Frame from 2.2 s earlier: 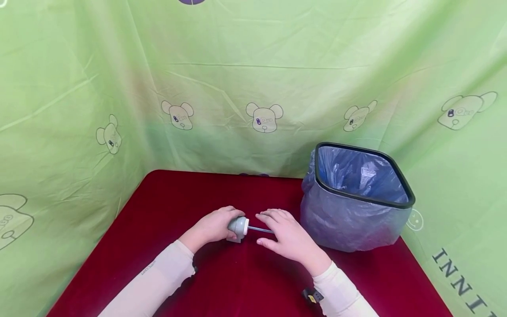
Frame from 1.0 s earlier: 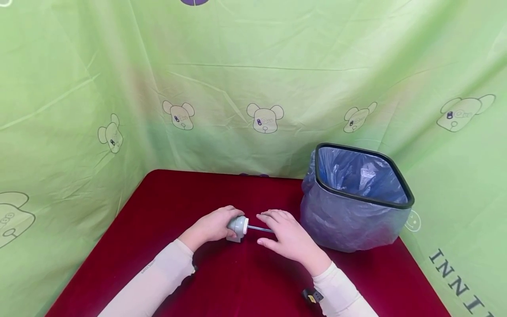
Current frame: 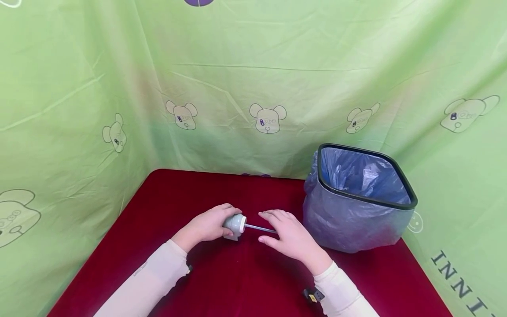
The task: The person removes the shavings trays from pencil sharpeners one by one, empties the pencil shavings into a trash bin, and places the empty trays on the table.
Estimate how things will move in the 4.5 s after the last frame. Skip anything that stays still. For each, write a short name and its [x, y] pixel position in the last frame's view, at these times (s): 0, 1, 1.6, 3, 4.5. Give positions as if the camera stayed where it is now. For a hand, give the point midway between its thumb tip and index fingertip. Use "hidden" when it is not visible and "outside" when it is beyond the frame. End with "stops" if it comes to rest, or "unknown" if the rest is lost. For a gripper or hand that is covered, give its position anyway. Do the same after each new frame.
pale green pencil sharpener with a pencil in it: [234, 225] [231, 221] [231, 220] [230, 217] [236, 213]
left hand: [242, 225] [238, 222] [239, 220] [237, 216] [243, 212]

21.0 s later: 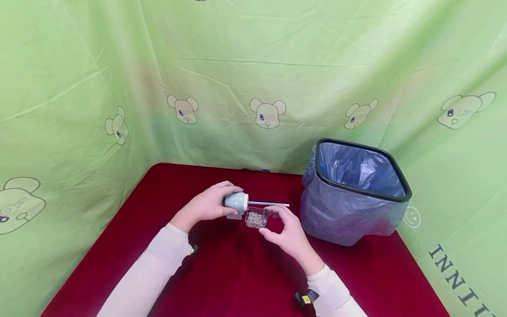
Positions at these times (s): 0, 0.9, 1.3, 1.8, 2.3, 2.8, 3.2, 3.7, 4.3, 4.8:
pale green pencil sharpener with a pencil in it: [236, 203] [237, 207] [237, 210] [238, 212] [237, 215] [236, 217] stops
left hand: [244, 203] [245, 207] [246, 209] [247, 212] [245, 215] [245, 217] stops

